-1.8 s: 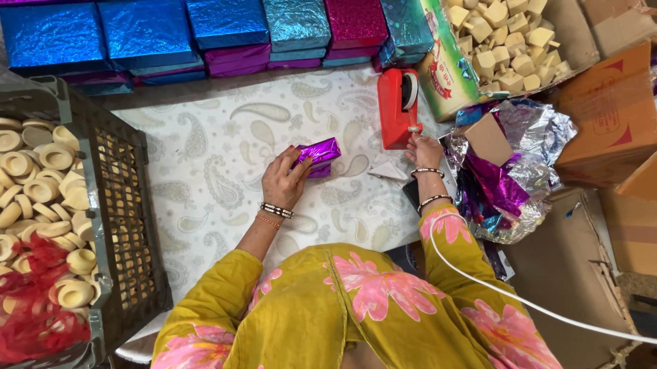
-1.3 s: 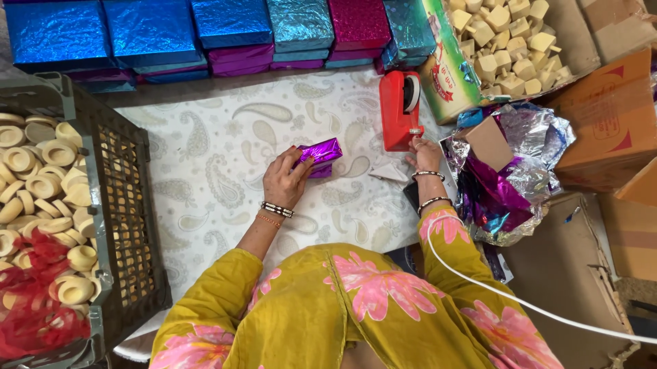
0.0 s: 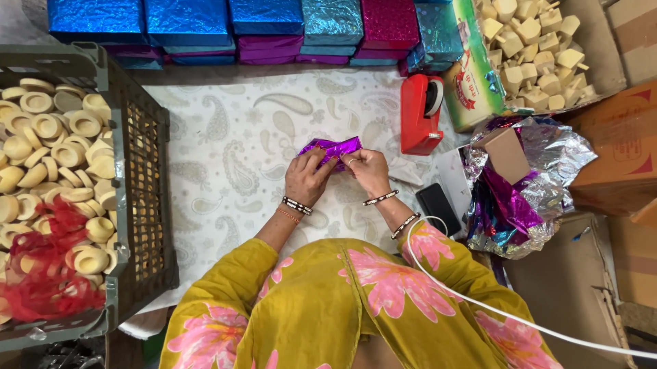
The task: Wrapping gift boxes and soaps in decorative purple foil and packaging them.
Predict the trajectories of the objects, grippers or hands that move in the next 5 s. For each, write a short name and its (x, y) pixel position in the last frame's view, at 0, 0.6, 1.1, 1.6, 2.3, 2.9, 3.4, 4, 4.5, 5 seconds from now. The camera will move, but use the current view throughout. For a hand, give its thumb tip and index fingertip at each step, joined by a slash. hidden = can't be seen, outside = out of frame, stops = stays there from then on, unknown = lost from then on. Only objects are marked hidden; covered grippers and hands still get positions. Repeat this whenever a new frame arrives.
purple foil-wrapped box: (334, 153) (335, 155) (337, 154) (339, 152) (325, 138) (331, 126) (350, 143) (334, 173) stops
left hand: (327, 169)/(334, 158) (330, 168)/(333, 160) (331, 167)/(332, 155) (330, 166)/(327, 141) (315, 143)/(300, 135) (309, 150)/(308, 144) (311, 171)/(297, 150) (325, 190)/(318, 155) (325, 192)/(323, 159) (328, 189)/(320, 150)
right hand: (343, 156)/(345, 163) (345, 158)/(352, 172) (354, 170)/(351, 174) (354, 183)/(350, 185) (354, 188)/(351, 191) (364, 165)/(349, 159) (359, 171)/(362, 159) (350, 190)/(349, 162) (354, 190)/(354, 169) (348, 191)/(354, 165)

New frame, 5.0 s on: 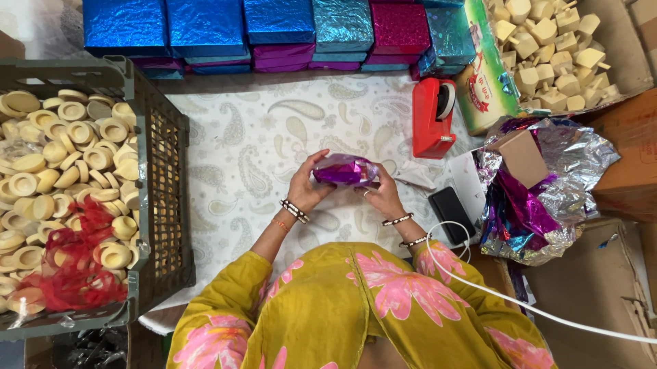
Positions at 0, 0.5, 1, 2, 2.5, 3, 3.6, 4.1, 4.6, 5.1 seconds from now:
left hand: (335, 189)/(327, 150) (334, 158)/(325, 129) (340, 172)/(334, 142) (338, 173)/(341, 146) (346, 164)/(349, 163) (323, 177)/(323, 138) (341, 168)/(349, 151) (342, 156)/(342, 152) (338, 174)/(309, 137) (341, 163)/(333, 145)
right hand: (356, 191)/(362, 165) (363, 165)/(366, 152) (355, 178)/(366, 148) (354, 183)/(361, 153) (354, 187)/(361, 154) (353, 187)/(362, 153) (350, 183)/(359, 152) (357, 179)/(357, 151) (356, 169)/(356, 154) (354, 163)/(363, 146)

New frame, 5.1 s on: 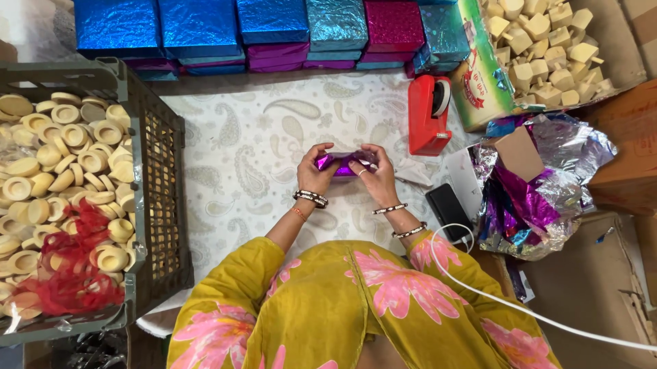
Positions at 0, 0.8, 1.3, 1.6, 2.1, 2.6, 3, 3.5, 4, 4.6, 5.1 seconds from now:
left hand: (339, 164)/(331, 146) (338, 162)/(334, 154) (338, 162)/(333, 155) (339, 163)/(334, 156) (337, 166)/(334, 156) (335, 156)/(334, 153) (338, 157)/(336, 153) (336, 152)/(336, 150) (329, 175)/(319, 164) (337, 175)/(334, 168) (333, 173)/(324, 155)
right hand: (352, 164)/(361, 147) (368, 173)/(368, 160) (372, 167)/(371, 158) (378, 152)/(382, 143) (349, 161)/(356, 147) (355, 161)/(383, 145) (344, 181)/(347, 161) stops

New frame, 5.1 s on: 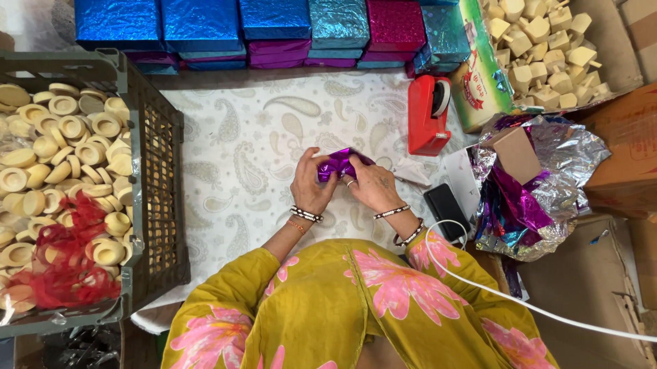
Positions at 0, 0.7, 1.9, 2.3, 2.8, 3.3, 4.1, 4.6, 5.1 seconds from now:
left hand: (333, 174)/(325, 156) (327, 170)/(312, 146) (326, 183)/(321, 167) (318, 162)/(319, 153) (336, 166)/(324, 150) (327, 173)/(318, 160) (335, 168)/(324, 153) (330, 176)/(328, 168) (336, 174)/(333, 170)

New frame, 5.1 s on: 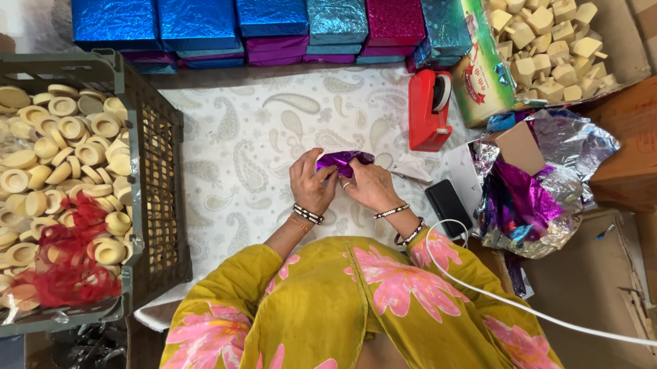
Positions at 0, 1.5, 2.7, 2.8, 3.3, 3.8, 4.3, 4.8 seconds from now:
right hand: (343, 181)/(348, 165) (379, 172)/(389, 165) (358, 174)/(377, 148) (358, 174)/(379, 147) (359, 170)/(368, 151) (362, 169)/(370, 149) stops

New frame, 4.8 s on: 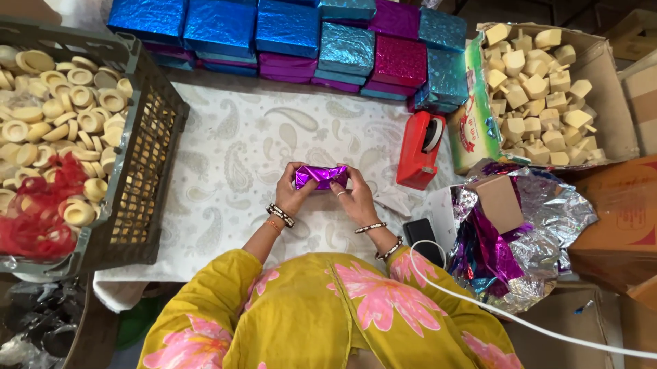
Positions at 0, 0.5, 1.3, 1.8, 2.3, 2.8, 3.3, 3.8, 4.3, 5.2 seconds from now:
left hand: (316, 181)/(306, 167) (317, 180)/(308, 167) (316, 177)/(307, 165) (316, 179)/(304, 159) (327, 169)/(326, 160) (310, 172)/(301, 145) (306, 176)/(296, 159) (312, 177)/(307, 164) (313, 173)/(308, 166) (317, 169)/(313, 164)
right hand: (333, 183)/(339, 164) (326, 182)/(337, 164) (338, 185)/(353, 169) (324, 179)/(338, 160) (327, 179)/(338, 160) (324, 176)/(337, 159) (322, 175)/(335, 159) (323, 175)/(335, 160) (330, 178)/(349, 154) (334, 175)/(338, 172)

